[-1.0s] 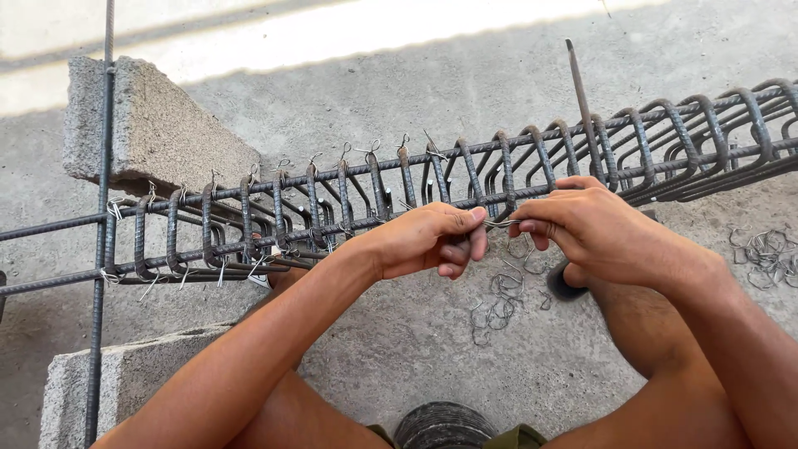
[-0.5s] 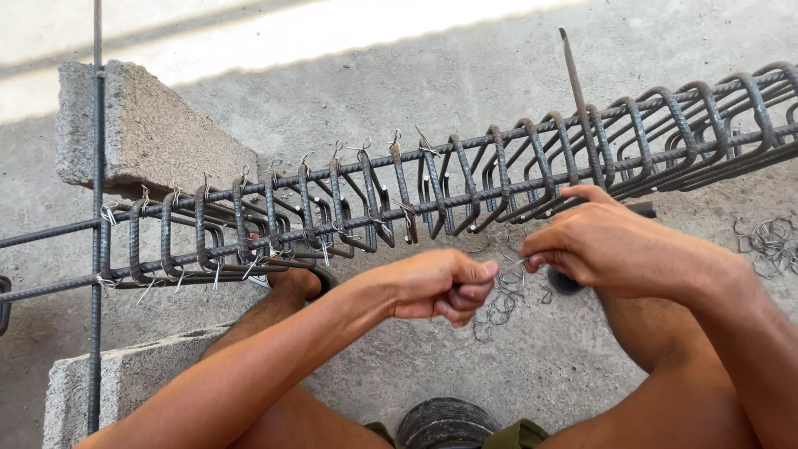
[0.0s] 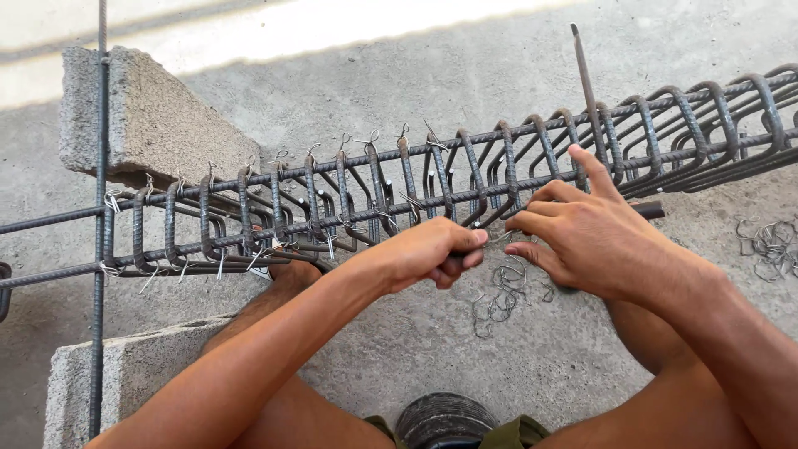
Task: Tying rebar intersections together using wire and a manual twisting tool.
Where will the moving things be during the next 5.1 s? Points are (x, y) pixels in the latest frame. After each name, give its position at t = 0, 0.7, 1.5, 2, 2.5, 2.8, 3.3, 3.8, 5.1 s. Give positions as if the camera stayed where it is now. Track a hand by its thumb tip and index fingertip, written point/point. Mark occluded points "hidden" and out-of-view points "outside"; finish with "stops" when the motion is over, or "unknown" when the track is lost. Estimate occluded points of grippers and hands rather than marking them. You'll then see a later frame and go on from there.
short piece of tie wire: (497, 238) (489, 226) (532, 153) (510, 157) (496, 171) (495, 167) (502, 178) (495, 190) (489, 189)
left hand: (487, 232)/(463, 263) (482, 221)/(467, 263) (455, 133)/(435, 135) (461, 94)/(440, 112) (484, 154)/(467, 188) (480, 156)/(469, 199) (496, 171)/(484, 214) (487, 181)/(468, 219) (472, 177)/(471, 226)
right hand: (512, 251)/(516, 228) (496, 233)/(522, 234) (549, 176)/(557, 180) (549, 187)/(534, 187) (531, 181)/(525, 188) (513, 175)/(517, 165) (523, 187)/(518, 186) (538, 191)/(516, 190) (517, 200)/(510, 180)

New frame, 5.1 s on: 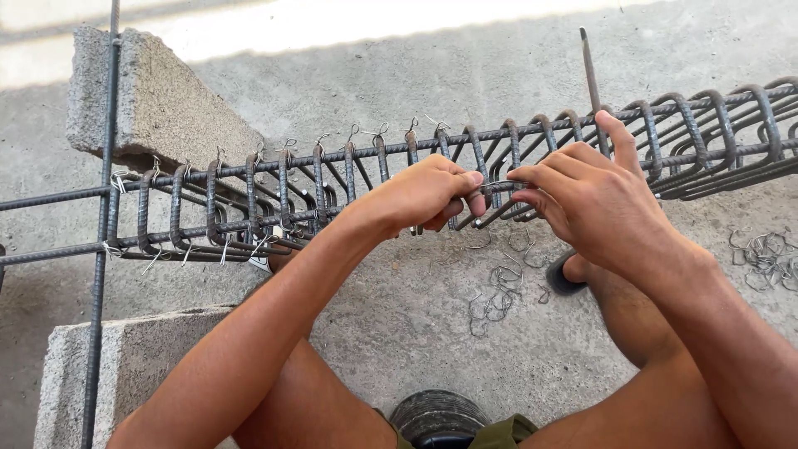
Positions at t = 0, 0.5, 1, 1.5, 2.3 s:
left hand: (480, 172)/(477, 219) (484, 177)/(476, 218) (495, 174)/(479, 209) (495, 159)/(488, 194) (462, 161)/(460, 167)
right hand: (522, 195)/(517, 176) (532, 194)/(512, 185) (516, 182)/(509, 164) (521, 146)/(533, 160) (537, 193)/(533, 189)

